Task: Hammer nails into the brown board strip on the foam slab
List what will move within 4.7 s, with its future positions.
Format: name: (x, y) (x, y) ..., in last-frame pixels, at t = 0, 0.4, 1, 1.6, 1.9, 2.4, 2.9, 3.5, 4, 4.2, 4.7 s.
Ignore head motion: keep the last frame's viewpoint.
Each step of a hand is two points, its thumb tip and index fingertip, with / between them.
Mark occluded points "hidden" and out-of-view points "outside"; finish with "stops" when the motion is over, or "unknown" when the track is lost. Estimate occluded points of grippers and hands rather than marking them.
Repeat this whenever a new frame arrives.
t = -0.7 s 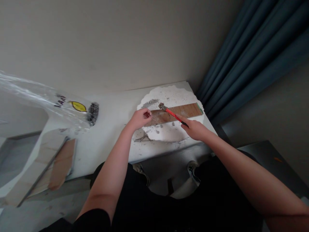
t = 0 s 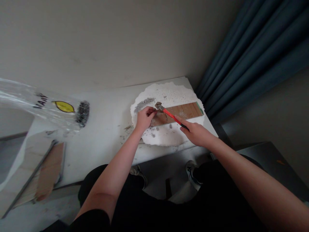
left hand: (156, 112)/(155, 112) (155, 113)/(155, 109) (156, 113)/(154, 106) (156, 112)/(154, 106) (156, 112)/(154, 106) (156, 112)/(154, 106) (156, 112)/(154, 106) (157, 112)/(153, 105) stops
right hand: (181, 128)/(175, 116) (182, 128)/(175, 116) (181, 128)/(175, 116) (181, 128)/(175, 116) (181, 129)/(174, 116) (181, 128)/(175, 116) (181, 128)/(175, 116) (177, 125)/(171, 110) (177, 126)/(171, 111) stops

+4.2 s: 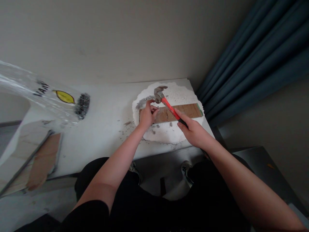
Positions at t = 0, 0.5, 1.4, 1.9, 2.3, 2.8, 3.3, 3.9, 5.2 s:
red-handled claw hammer: (174, 113) (172, 114) (173, 117) (182, 116) (182, 116) (181, 116) (181, 115) (181, 116) (172, 115)
thin metal nail: hidden hidden hidden hidden hidden (153, 107) (160, 108) stops
left hand: (158, 111)/(155, 102) (157, 112)/(155, 102) (127, 111)/(126, 104) (139, 133)/(141, 131) (143, 130)/(143, 127) (151, 108)/(151, 105) (158, 111)/(158, 109) (159, 110)/(158, 109) (158, 111)/(157, 102)
right hand: (178, 125)/(173, 110) (176, 126)/(172, 112) (176, 128)/(172, 114) (184, 124)/(181, 112) (184, 125)/(181, 113) (184, 125)/(181, 113) (185, 125)/(181, 113) (185, 125)/(180, 113) (178, 125)/(174, 110)

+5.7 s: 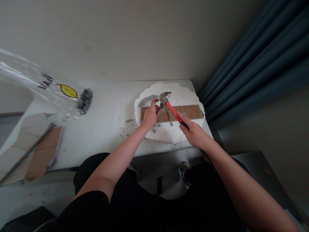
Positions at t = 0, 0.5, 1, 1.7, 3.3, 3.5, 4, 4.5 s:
red-handled claw hammer: (176, 115) (176, 115) (174, 115) (175, 118) (184, 119) stops
thin metal nail: hidden hidden hidden hidden hidden hidden (150, 104) (163, 108)
right hand: (181, 126)/(178, 111) (180, 125)/(177, 111) (179, 127)/(175, 112) (178, 128)/(175, 115) (186, 127)/(184, 114) stops

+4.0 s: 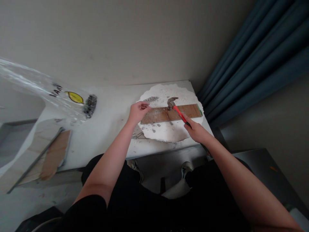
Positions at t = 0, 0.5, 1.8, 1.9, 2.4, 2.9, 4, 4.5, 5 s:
red-handled claw hammer: (182, 117) (181, 117) (177, 112) (177, 114) (177, 110) (176, 112) stops
thin metal nail: (149, 106) (162, 108) stops
left hand: (150, 108)/(149, 106) (161, 111)/(162, 107) (161, 111)/(159, 101) stops
right hand: (184, 126)/(181, 113) (185, 126)/(182, 114) (179, 122)/(175, 108) (180, 122)/(176, 108) (180, 121)/(176, 107) (180, 123)/(176, 109) stops

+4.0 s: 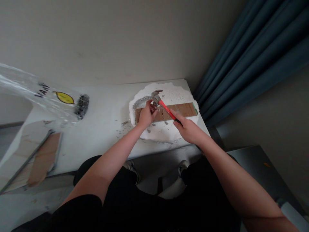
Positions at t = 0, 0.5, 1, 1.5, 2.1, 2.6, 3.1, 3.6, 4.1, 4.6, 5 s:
red-handled claw hammer: (170, 113) (171, 112) (171, 113) (170, 115) (172, 115) (171, 117) (170, 121) (169, 122) (173, 116) (174, 114) (176, 112)
thin metal nail: hidden hidden hidden hidden hidden hidden hidden hidden hidden (151, 112) (159, 107)
left hand: (157, 112)/(154, 101) (156, 112)/(154, 101) (156, 112)/(153, 102) (139, 112)/(135, 102) (124, 121)/(123, 116) (133, 134)/(132, 132) (134, 137)/(133, 135) (134, 139)/(133, 136) (129, 131)/(127, 131) (149, 116)/(149, 115) (156, 114)/(156, 113)
right hand: (175, 123)/(170, 109) (175, 123)/(170, 109) (175, 123)/(170, 110) (173, 125)/(169, 113) (174, 126)/(171, 114) (175, 126)/(172, 114) (178, 130)/(171, 119) (176, 131)/(168, 120) (180, 127)/(175, 115) (180, 123)/(176, 113) (181, 121)/(178, 111)

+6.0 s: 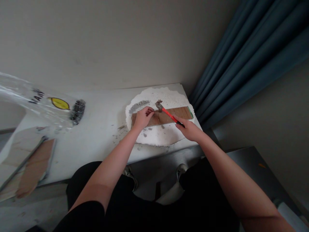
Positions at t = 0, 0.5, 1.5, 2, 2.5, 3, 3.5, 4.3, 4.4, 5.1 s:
left hand: (153, 113)/(153, 112) (153, 113)/(153, 112) (154, 114)/(152, 107) (154, 114)/(151, 107) (153, 115)/(151, 106) (154, 115)/(150, 105) (150, 114)/(147, 104) (125, 134)/(125, 133) (127, 138)/(127, 136) (138, 139)/(139, 135)
right hand: (176, 125)/(172, 116) (176, 125)/(172, 115) (173, 121)/(169, 110) (171, 125)/(167, 113) (170, 125)/(166, 114) (170, 126)/(166, 114) (170, 127)/(167, 116) (174, 126)/(170, 117) stops

